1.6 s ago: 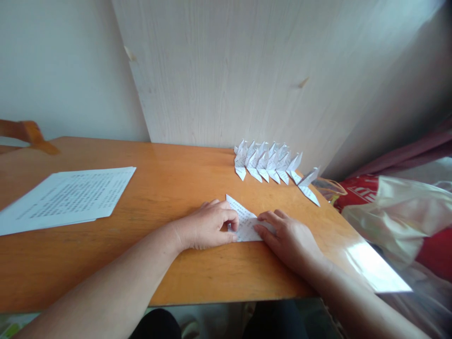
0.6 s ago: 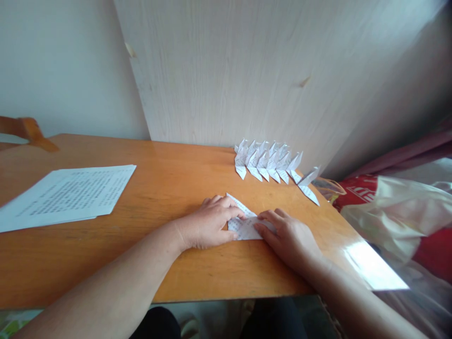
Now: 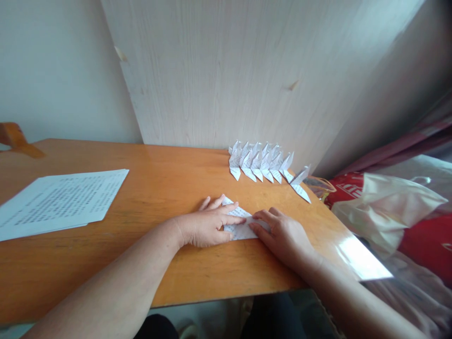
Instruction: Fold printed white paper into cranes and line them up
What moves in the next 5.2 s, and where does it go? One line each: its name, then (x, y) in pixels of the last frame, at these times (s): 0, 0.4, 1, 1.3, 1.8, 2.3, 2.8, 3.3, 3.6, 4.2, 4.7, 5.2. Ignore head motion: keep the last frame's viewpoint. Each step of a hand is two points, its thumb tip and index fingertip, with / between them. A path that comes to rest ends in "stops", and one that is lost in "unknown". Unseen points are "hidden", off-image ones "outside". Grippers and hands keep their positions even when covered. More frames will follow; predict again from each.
folded printed white paper: (242, 225) (245, 225) (242, 224) (244, 225) (246, 225) (247, 225) (237, 223) stops
right hand: (255, 224)/(255, 223) (266, 221)/(262, 211) (250, 280)/(248, 231) (268, 281)/(263, 232) (288, 269)/(280, 240) (269, 215)/(270, 220) (241, 237)/(242, 239) (238, 241)/(241, 240) (236, 241)/(241, 241) (232, 241)/(241, 240) (239, 243)/(240, 241) (242, 242)/(244, 240)

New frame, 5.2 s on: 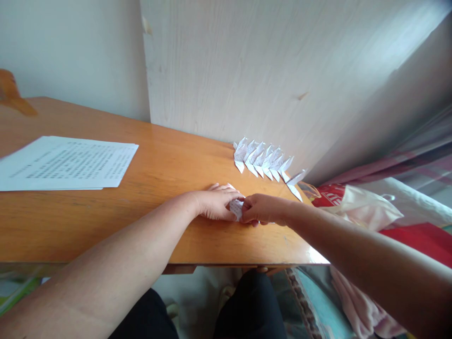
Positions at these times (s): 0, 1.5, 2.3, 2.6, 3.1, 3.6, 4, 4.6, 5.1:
left hand: (237, 221)/(247, 205) (235, 219)/(246, 208) (235, 219)/(245, 208) (233, 219)/(244, 207) (235, 203)/(240, 188) (222, 180)/(222, 178) (224, 174)/(219, 172) (235, 169)/(224, 170) (237, 220)/(232, 176)
right hand: (245, 223)/(247, 222) (274, 226)/(277, 222) (281, 227)/(282, 223) (281, 226)/(281, 221) (280, 215)/(281, 218) (260, 182)/(263, 187) (249, 184)/(257, 190) (245, 183)/(254, 193) (248, 184)/(252, 192)

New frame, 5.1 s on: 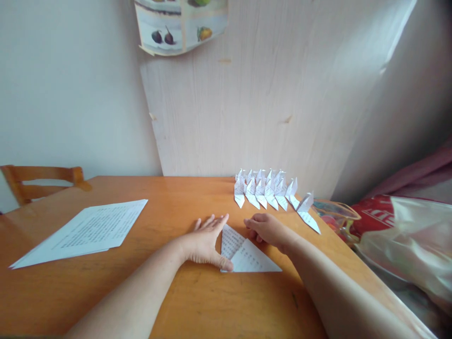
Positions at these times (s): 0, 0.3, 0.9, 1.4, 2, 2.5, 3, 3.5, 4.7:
folded printed white paper: (244, 254) (244, 255) (244, 255) (244, 249) (241, 227) (238, 218) (240, 221) (235, 208) (234, 216)
left hand: (232, 272)/(228, 215) (231, 271)/(229, 217) (234, 274)/(234, 218) (237, 274)/(233, 215) (238, 247)/(233, 202) (233, 233)/(231, 198) (236, 232)/(241, 213) (232, 219)/(233, 211) (231, 216)/(236, 211)
right hand: (245, 222)/(251, 231) (243, 225)/(247, 233) (242, 222)/(246, 231) (244, 226)/(243, 219) (248, 216)/(249, 204) (245, 217)/(243, 203) (245, 218)/(247, 194) (269, 195)/(268, 190) (250, 205)/(253, 217)

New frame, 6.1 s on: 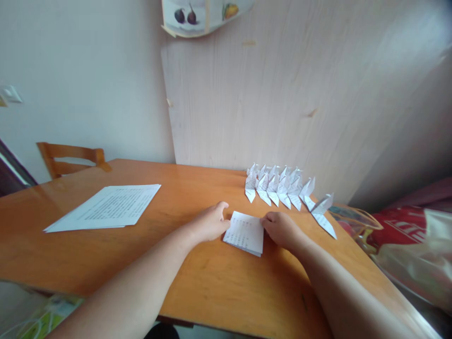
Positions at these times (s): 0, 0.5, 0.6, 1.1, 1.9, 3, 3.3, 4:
folded printed white paper: (245, 233) (251, 236) (252, 237) (252, 237) (253, 238) (246, 234) stops
left hand: (231, 223)/(231, 207) (251, 236)/(257, 224) (251, 237)/(257, 225) (251, 239)/(256, 224) (251, 239)/(254, 221) (238, 244)/(240, 217) (230, 238)/(237, 220) (230, 242)/(238, 220)
right hand: (263, 222)/(267, 230) (263, 221)/(266, 229) (263, 221)/(265, 229) (263, 222)/(266, 224) (253, 243)/(246, 227) (252, 251)/(249, 224) stops

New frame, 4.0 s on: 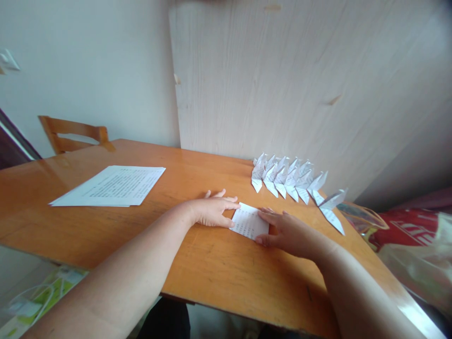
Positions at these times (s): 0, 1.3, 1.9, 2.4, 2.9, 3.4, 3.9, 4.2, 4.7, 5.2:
folded printed white paper: (250, 222) (247, 218) (250, 222) (251, 223) (252, 223) (251, 224) (249, 225) (249, 228) (252, 203) (250, 199)
left hand: (235, 229)/(244, 208) (240, 234)/(248, 212) (240, 233)/(247, 210) (239, 233)/(248, 211) (240, 233)/(248, 211) (238, 213)/(242, 205) (237, 219)/(245, 211) (238, 218)/(244, 203) (242, 197)/(241, 197) (245, 193)/(245, 195)
right hand: (257, 239)/(254, 213) (256, 238)/(238, 238) (272, 245)/(253, 245) (284, 254)/(262, 249) (288, 251)/(273, 249) (266, 211)/(258, 206) (261, 218)/(255, 203) (263, 213)/(258, 200) (270, 200)/(276, 185) (270, 199)/(268, 202)

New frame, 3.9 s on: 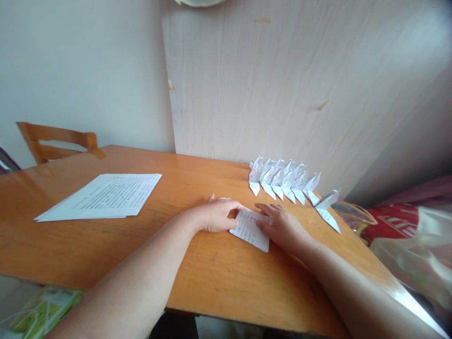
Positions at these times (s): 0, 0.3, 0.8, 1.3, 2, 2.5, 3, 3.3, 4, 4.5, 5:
folded printed white paper: (251, 229) (251, 233) (254, 207) (252, 204) (246, 215) (247, 214) (242, 209) (245, 206) (251, 225) (253, 229) (256, 230)
left hand: (239, 224)/(246, 215) (240, 223)/(245, 208) (244, 202)/(242, 202) (247, 198)/(247, 200) (242, 187)/(238, 197) (236, 183)/(238, 195) (235, 186)/(231, 191) (230, 191)/(230, 190) (235, 211)/(239, 214) (236, 227)/(246, 225) (245, 250)/(252, 235)
right hand: (262, 222)/(255, 206) (265, 217)/(259, 204) (271, 203)/(275, 189) (271, 203)/(269, 205) (272, 203)/(270, 211) (272, 202)/(271, 212) (274, 198)/(268, 200) (275, 198)/(269, 200) (262, 225)/(252, 221) (267, 230)/(252, 222) (267, 220)/(258, 216)

